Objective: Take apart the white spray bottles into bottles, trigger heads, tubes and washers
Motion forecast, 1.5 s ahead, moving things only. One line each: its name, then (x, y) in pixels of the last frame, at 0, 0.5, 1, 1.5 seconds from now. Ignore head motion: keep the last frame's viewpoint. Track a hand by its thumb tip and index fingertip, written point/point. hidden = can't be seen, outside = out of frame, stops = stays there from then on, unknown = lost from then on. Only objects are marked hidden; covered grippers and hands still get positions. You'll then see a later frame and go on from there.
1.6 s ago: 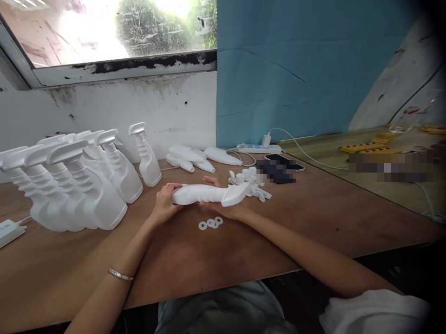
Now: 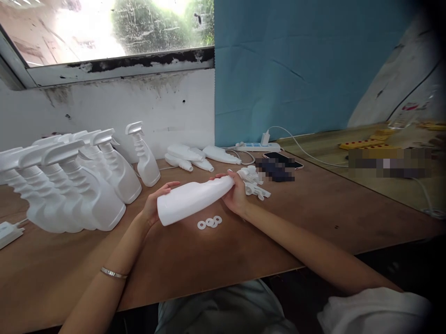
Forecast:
white spray bottle body: (188, 200) (191, 182) (185, 182) (181, 184)
white trigger head: (229, 181) (228, 176) (234, 176) (246, 181)
left hand: (171, 189)/(179, 183) (169, 198)/(172, 177) (165, 180)/(172, 184) (160, 180)/(167, 188)
right hand: (228, 171)/(220, 177) (232, 167)/(222, 170) (226, 170)/(216, 170) (214, 179)/(214, 172)

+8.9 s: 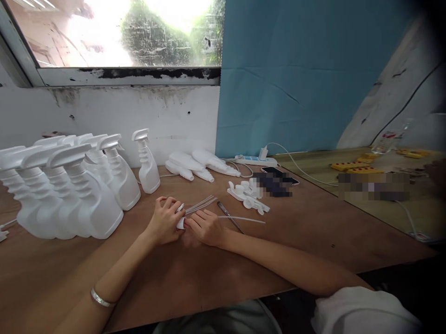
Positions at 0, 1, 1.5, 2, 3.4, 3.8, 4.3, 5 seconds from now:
thin translucent dip tube: (230, 218) (224, 214) (220, 214) (220, 215) (219, 213) stops

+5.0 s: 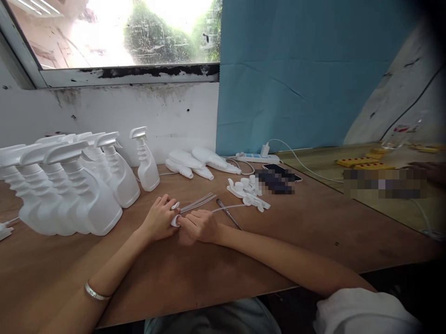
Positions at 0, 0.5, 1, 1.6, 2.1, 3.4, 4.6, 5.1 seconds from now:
white trigger head: (175, 217) (175, 216) (173, 216) (174, 216) (174, 216) (167, 208) (166, 221) (148, 207)
thin translucent dip tube: (216, 210) (214, 210) (216, 211) (214, 211) (215, 208) (182, 207) (222, 229) (189, 210)
left hand: (178, 220)/(177, 215) (178, 209)/(180, 212) (177, 218)/(176, 213) (177, 213)/(177, 212) (174, 213)/(185, 213) (170, 198)/(175, 205) (172, 205)/(171, 210) (142, 196)/(151, 203)
right hand: (181, 221)/(184, 224) (181, 220)/(186, 227) (180, 220)/(183, 224) (181, 222)/(184, 226) (184, 220)/(185, 226) (176, 210)/(176, 215) (177, 218)/(179, 227) (198, 210)/(200, 220)

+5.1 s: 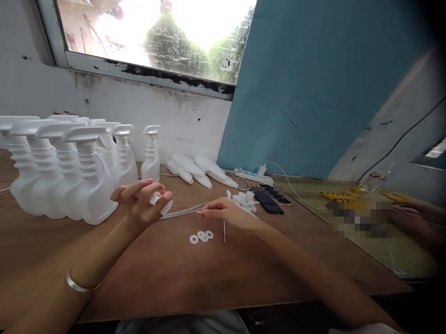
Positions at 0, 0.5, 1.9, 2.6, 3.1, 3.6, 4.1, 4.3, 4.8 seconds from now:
white trigger head: (161, 201) (162, 202) (181, 226) stops
thin translucent dip tube: (195, 212) hidden (190, 205) stops
small screwdriver: (224, 229) (224, 229) (212, 241) (208, 226) (209, 233) (209, 213) (207, 212) (210, 222) (210, 214)
left hand: (156, 190)/(164, 198) (167, 198)/(167, 197) (189, 235)/(186, 235) (191, 238)/(187, 239) (192, 232)/(180, 233) (189, 232)/(179, 230) (188, 238)/(179, 235) stops
right hand: (204, 213)/(203, 223) (172, 213)/(165, 213) (209, 246)/(215, 247) (204, 230)/(210, 224) (199, 236)/(208, 237) (209, 211)/(219, 208) (208, 211)/(217, 207) (204, 227)/(215, 222) (207, 217)/(216, 212)

